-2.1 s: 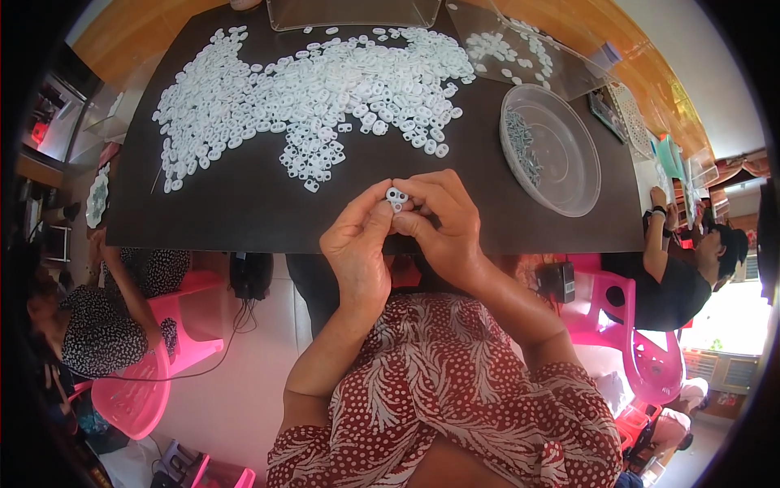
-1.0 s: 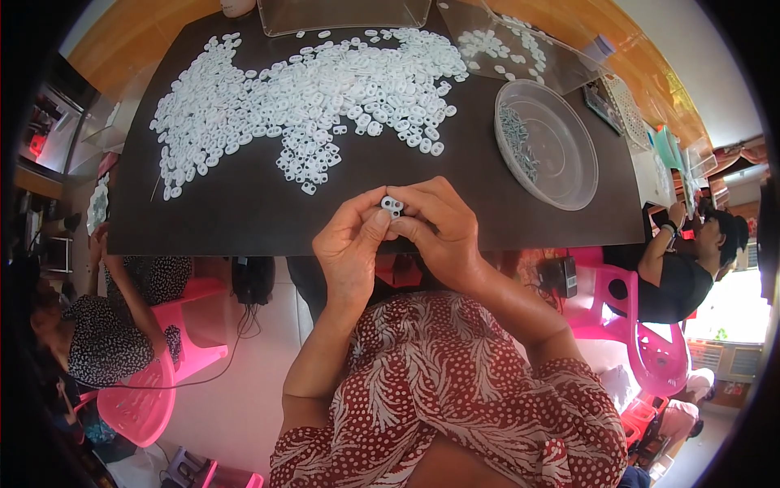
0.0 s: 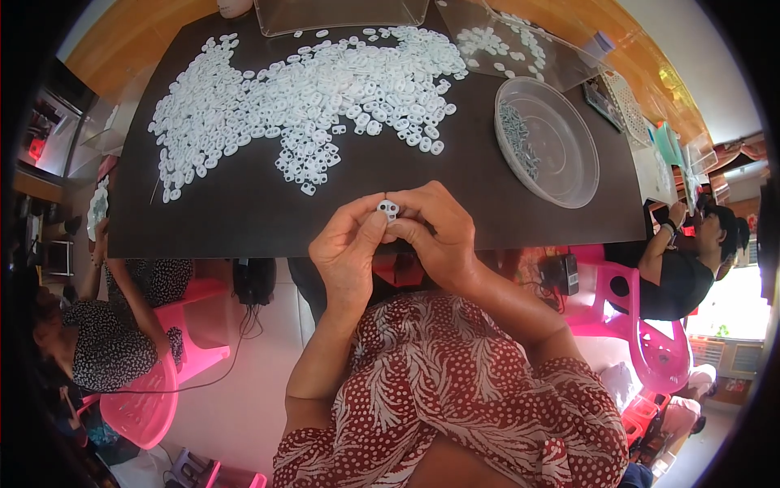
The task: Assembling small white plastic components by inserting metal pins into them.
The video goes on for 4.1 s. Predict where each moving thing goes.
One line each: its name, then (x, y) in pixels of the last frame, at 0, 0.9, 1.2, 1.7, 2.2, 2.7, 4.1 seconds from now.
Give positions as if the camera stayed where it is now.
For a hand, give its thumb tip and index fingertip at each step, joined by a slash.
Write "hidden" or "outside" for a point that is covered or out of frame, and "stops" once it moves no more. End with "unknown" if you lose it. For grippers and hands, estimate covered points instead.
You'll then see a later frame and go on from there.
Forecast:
left hand: (379, 213)/(379, 194) (383, 222)/(380, 198) (384, 222)/(381, 198) (377, 220)/(375, 199) (375, 227)/(378, 212) (368, 227)/(370, 206) (376, 227)/(373, 207)
right hand: (398, 222)/(395, 198) (401, 217)/(394, 205) (400, 215)/(393, 204) (391, 230)/(390, 203) (392, 230)/(394, 207) (388, 234)/(388, 204) (394, 215)/(391, 217)

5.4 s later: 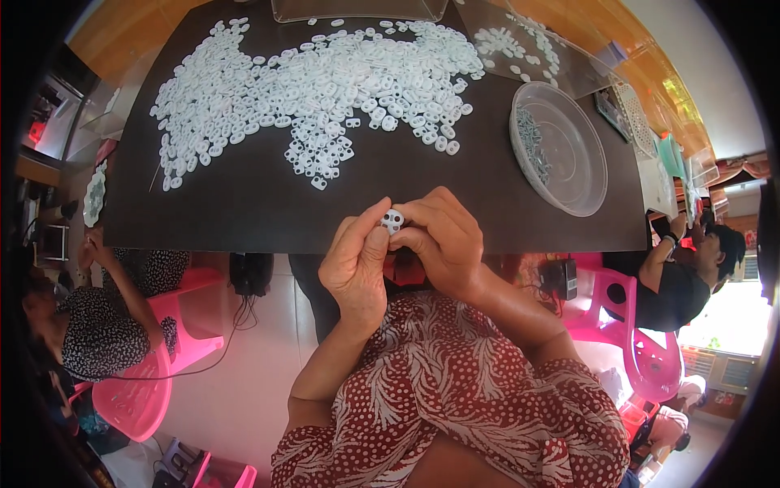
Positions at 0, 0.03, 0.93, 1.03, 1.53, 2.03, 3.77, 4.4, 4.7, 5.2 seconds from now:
left hand: (383, 227)/(386, 202) (384, 226)/(386, 202) (383, 230)/(385, 210) (382, 233)/(384, 212) (377, 233)/(380, 214) (376, 228)/(383, 215) (395, 160)/(413, 144) (422, 134)/(423, 132) (422, 155)/(436, 149) (441, 185)/(449, 176)
right hand: (400, 232)/(402, 210) (399, 232)/(402, 210) (392, 237)/(401, 212) (392, 239)/(400, 215) (391, 235)/(396, 212) (394, 227)/(398, 210) (514, 121)/(513, 113) (550, 148)/(551, 143) (550, 172)/(552, 166) (542, 165)/(542, 159)

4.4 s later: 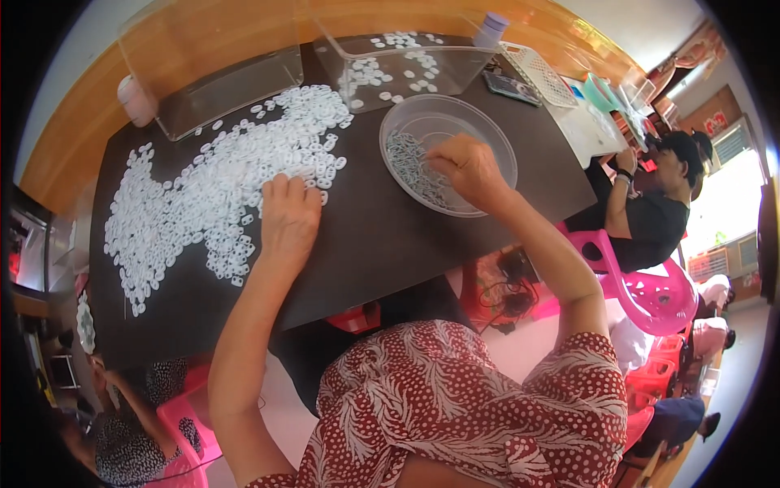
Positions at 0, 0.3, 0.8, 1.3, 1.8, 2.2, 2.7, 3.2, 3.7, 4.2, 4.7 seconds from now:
white plastic toggle insert: hidden hidden (333, 244) (344, 256) (338, 259) (329, 262) (324, 272) (325, 279) (312, 280) (305, 279) (291, 278)
small metal pin: hidden hidden hidden hidden hidden (372, 228) (331, 267) (328, 276) (315, 275) (306, 273) (295, 269)
left hand: (309, 204)/(309, 202) (310, 226)/(317, 217) (334, 246)/(336, 237) (342, 258)/(339, 253) (335, 257)/(332, 252) (331, 264)/(331, 252) (325, 274)/(323, 260) (329, 281)/(323, 272) (315, 282)/(307, 272) (311, 282)/(303, 268) (294, 281)/(287, 266)
right hand: (435, 162)/(434, 157) (454, 180)/(454, 174) (443, 177)/(441, 171) (449, 164)/(450, 160) (438, 172)/(444, 171) (380, 230)/(379, 221) (339, 269)/(334, 260) (332, 274)/(333, 267) (324, 271)/(324, 268) (315, 273)/(317, 269) (309, 225)/(305, 221)

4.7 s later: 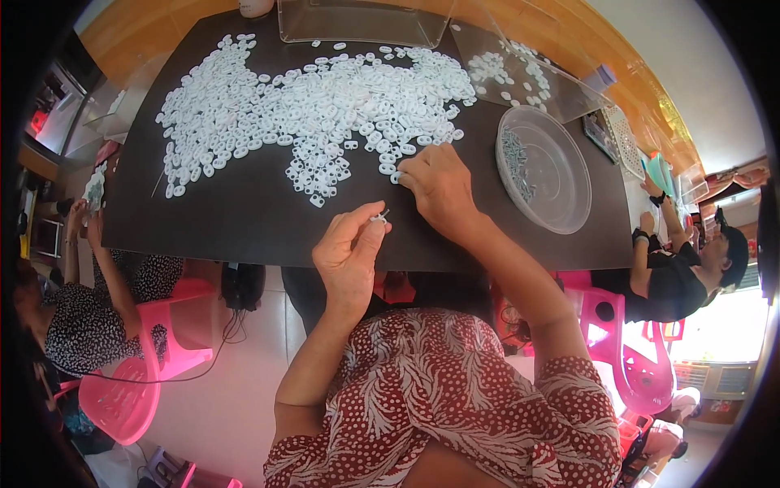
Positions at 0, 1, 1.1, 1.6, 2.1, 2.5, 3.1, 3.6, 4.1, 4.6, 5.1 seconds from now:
white plastic toggle insert: (378, 220) (374, 212) (374, 214) (385, 223) (383, 222) (384, 223) (386, 220) (389, 222) (392, 227) (391, 232) (389, 234)
white oval plastic toggle shell: (397, 177) (395, 212) (397, 210) (397, 201) (391, 205) (390, 208) (386, 212) (388, 212) (391, 217) (392, 224) (389, 227)
right hand: (406, 177)/(406, 172) (399, 216)/(393, 206) (401, 215)/(393, 204) (406, 197)/(399, 191) (400, 201)/(393, 196) (401, 206)/(394, 199) (399, 215)/(392, 205) (393, 229)/(394, 202) (398, 234)/(399, 207) (397, 233)/(400, 212) (394, 237)/(398, 215)

